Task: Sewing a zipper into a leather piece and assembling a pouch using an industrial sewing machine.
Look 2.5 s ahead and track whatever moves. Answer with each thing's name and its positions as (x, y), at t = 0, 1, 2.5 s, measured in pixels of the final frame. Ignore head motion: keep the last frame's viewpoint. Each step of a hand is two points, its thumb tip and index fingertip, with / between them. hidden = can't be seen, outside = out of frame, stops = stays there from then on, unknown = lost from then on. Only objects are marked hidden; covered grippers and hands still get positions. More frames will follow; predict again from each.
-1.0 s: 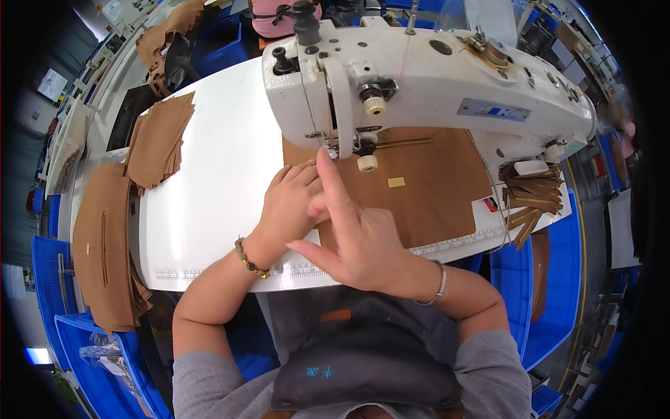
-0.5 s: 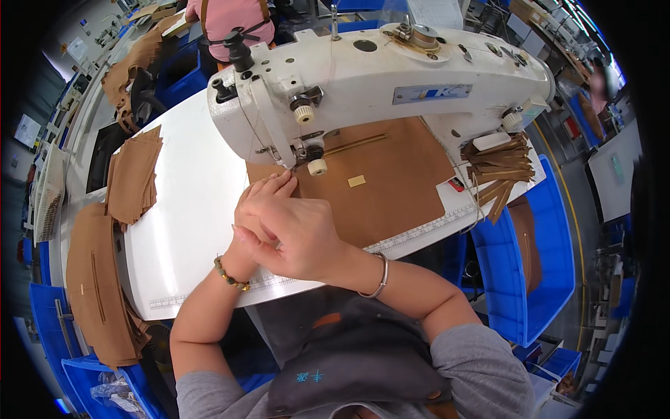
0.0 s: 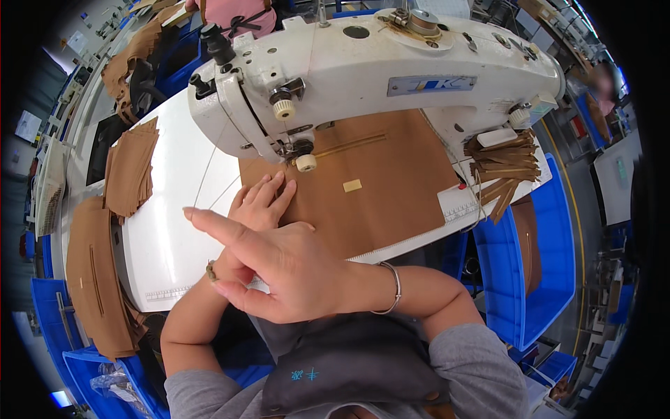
brown leather panel with gold zipper: (351, 183) (339, 244) (342, 241)
red and black thread snips: hidden (447, 174) (458, 160)
left hand: (299, 226)/(289, 184) (311, 290)/(289, 258) (305, 289)/(282, 258)
right hand: (224, 278)/(200, 206) (455, 173)/(451, 164) (369, 187)/(380, 169)

